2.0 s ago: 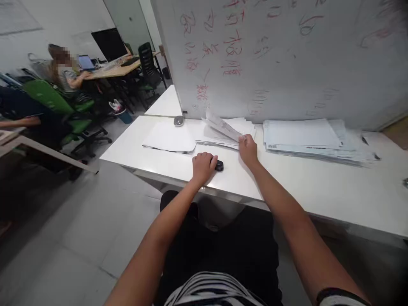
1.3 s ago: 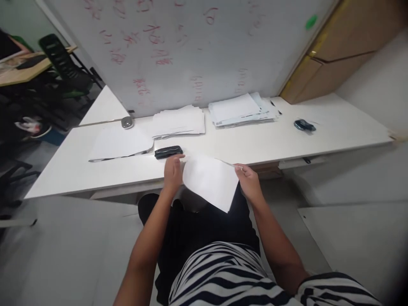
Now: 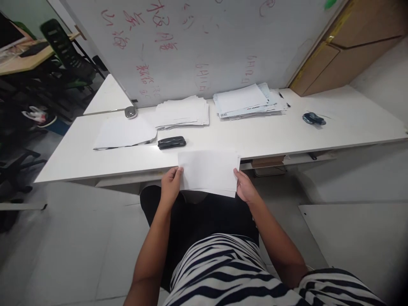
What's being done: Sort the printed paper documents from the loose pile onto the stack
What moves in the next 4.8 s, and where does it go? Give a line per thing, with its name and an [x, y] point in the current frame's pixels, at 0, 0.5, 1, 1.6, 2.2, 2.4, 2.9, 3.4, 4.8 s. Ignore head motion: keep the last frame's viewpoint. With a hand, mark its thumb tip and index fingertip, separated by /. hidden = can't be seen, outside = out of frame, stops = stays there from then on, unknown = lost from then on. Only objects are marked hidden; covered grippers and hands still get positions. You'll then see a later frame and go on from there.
white sheets with handwritten notes: [208, 172] [207, 171] [198, 149] [207, 145] [216, 159] [227, 167] [206, 169] [210, 164] [202, 163]
left hand: [182, 169]/[185, 172] [182, 166]/[179, 168] [159, 150]/[156, 152] [183, 145]/[181, 147] [190, 167]/[193, 164] [187, 167]/[191, 164] [178, 143]/[180, 143] [176, 145]/[170, 142] [173, 142]/[171, 145]
right hand: [234, 168]/[226, 167] [233, 169]/[228, 167] [235, 167]/[230, 167] [235, 172]/[233, 165] [241, 168]/[239, 161] [253, 192]/[261, 164] [230, 173]/[230, 168] [234, 169]/[235, 166] [226, 166]/[227, 163]

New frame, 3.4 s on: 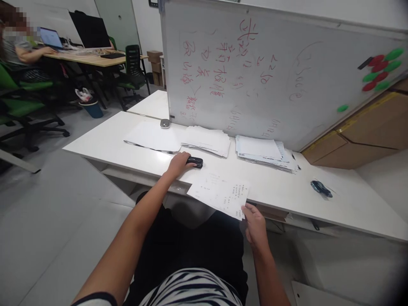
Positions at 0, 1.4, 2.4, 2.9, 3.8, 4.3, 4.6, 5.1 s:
black stapler: [193, 162] [192, 162] [192, 164] [192, 164] [192, 163] [192, 163] [192, 163] [185, 157]
white sheets with handwritten notes: [220, 192] [214, 188] [229, 189] [241, 172] [260, 148] stops
white sheets with faint print: [207, 139] [207, 139] [207, 139] [207, 139] [207, 139] [207, 139] [209, 137] [235, 163]
left hand: [195, 163]/[190, 158] [194, 160]/[190, 161] [196, 168]/[191, 158] [197, 168]/[190, 161] [197, 167]/[190, 161] [198, 168]/[189, 161] [198, 167]/[189, 161] [189, 159]/[182, 150]
right hand: [242, 206]/[242, 203] [235, 200]/[236, 198] [253, 198]/[255, 199] unknown

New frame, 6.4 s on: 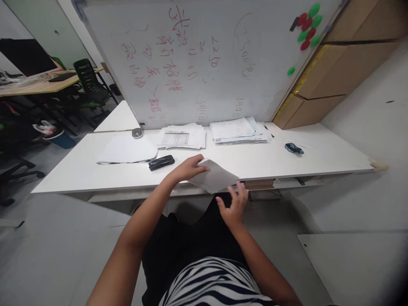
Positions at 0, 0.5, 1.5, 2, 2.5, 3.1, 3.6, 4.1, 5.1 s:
white sheets with faint print: [214, 177] [201, 160] [208, 168] [217, 178] [201, 173] [189, 175] [188, 176] [188, 176] [216, 175]
left hand: [209, 168]/[205, 166] [186, 158]/[183, 156] [170, 166]/[166, 161] [168, 170]/[159, 160] [172, 162]/[170, 156] [172, 164]/[171, 160] [173, 150]/[172, 156] [168, 143]/[169, 152] [170, 165]/[164, 161]
right hand: [217, 197]/[226, 187] [212, 159]/[212, 152] [224, 177]/[223, 179] [233, 186]/[232, 183] [217, 174]/[216, 174] [205, 175]/[204, 176] [205, 177]/[204, 179] [206, 177]/[204, 176] [233, 177]/[233, 176]

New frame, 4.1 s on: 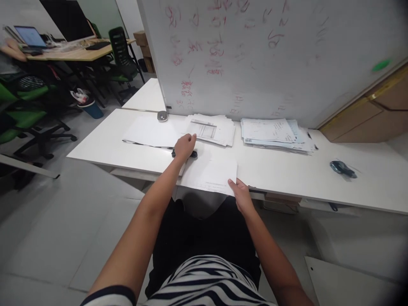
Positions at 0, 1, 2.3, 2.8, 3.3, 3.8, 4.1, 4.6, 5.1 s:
white sheets with faint print: [209, 173] [242, 179] [268, 131] stops
sheets with a printed table: [208, 130] [208, 130] [208, 130] [208, 130] [208, 130] [208, 130] [208, 130] [205, 130] [218, 141]
left hand: [195, 135]/[193, 144] [192, 158]/[186, 152] [192, 156]/[186, 150] [192, 155]/[186, 150] [192, 156]/[186, 150] [192, 156]/[186, 150] [192, 156]/[186, 150] [193, 156]/[186, 150] [189, 152]/[183, 146]
right hand: [230, 180]/[226, 177] [262, 188]/[260, 185] [215, 143]/[215, 137] [215, 142]/[212, 140] [214, 142]/[213, 136] [215, 141]/[213, 139] [214, 142]/[213, 139] [216, 140]/[213, 142] [241, 158]/[240, 155]

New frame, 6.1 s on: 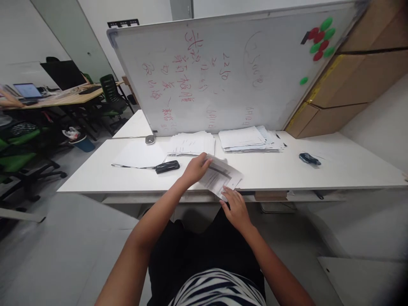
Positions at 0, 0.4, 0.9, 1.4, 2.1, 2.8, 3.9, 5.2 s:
sheets with a printed table: [219, 177] [222, 167] [208, 171] [211, 177] [212, 192] [198, 187] [196, 193] [216, 187]
left hand: [211, 161]/[209, 163] [191, 167]/[190, 163] [195, 176]/[194, 173] [195, 179]/[193, 175] [177, 171]/[173, 166] [178, 174]/[175, 169] [187, 157]/[179, 148] [180, 174]/[176, 168]
right hand: [222, 203]/[220, 192] [234, 174]/[232, 167] [223, 176]/[221, 175] [227, 182]/[225, 179] [226, 193]/[226, 197] [212, 185]/[212, 184] [211, 197]/[210, 197] [234, 192]/[233, 194]

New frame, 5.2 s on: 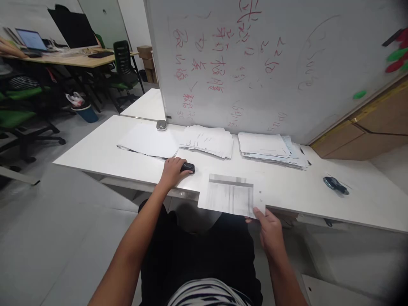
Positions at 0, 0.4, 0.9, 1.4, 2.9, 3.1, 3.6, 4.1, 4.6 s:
black stapler: [185, 167] [184, 167] [184, 167] [185, 167] [174, 163] [174, 163] [170, 167] stops
sheets with a printed table: [231, 196] [238, 190] [263, 142] [265, 146] stops
white sheets with short text lines: [207, 140] [207, 140] [207, 140] [207, 140] [205, 151] [207, 161] [219, 208] [213, 205] [226, 212]
left hand: [191, 172]/[188, 165] [191, 171]/[187, 164] [191, 171]/[187, 164] [191, 170]/[186, 164] [182, 164]/[177, 157] [181, 164]/[177, 158] [207, 194]/[200, 177] [194, 207]/[194, 199] [202, 205]/[204, 203]
right hand: [254, 208]/[250, 209] [258, 206]/[255, 208] [283, 150]/[282, 149] [212, 151]/[213, 143] [229, 153]/[223, 152] [230, 167]/[224, 168] [245, 212]/[235, 206] [240, 199]/[230, 186] [261, 219]/[255, 209]

